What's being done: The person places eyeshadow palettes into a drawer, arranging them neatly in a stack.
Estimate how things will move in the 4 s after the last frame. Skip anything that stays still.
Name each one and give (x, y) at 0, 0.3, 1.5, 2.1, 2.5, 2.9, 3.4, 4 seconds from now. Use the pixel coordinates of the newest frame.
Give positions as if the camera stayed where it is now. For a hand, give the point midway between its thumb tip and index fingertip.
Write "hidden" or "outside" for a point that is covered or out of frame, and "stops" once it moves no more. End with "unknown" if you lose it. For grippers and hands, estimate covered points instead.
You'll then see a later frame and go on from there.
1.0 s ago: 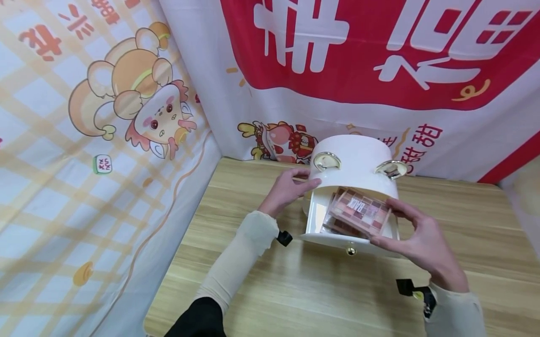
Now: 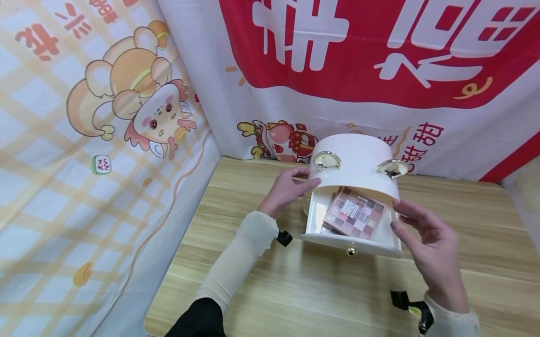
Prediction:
pink checkered eyeshadow palette: (354, 214) (354, 214) (354, 214) (354, 214) (354, 214) (354, 213) (354, 209) (356, 195)
white drawer with gold knob: (352, 227) (352, 227) (352, 227) (352, 227) (353, 227) (354, 226) (353, 221) (353, 204)
right hand: (392, 214) (402, 225) (369, 260) (352, 257) (346, 256) (347, 253) (345, 246) (346, 217)

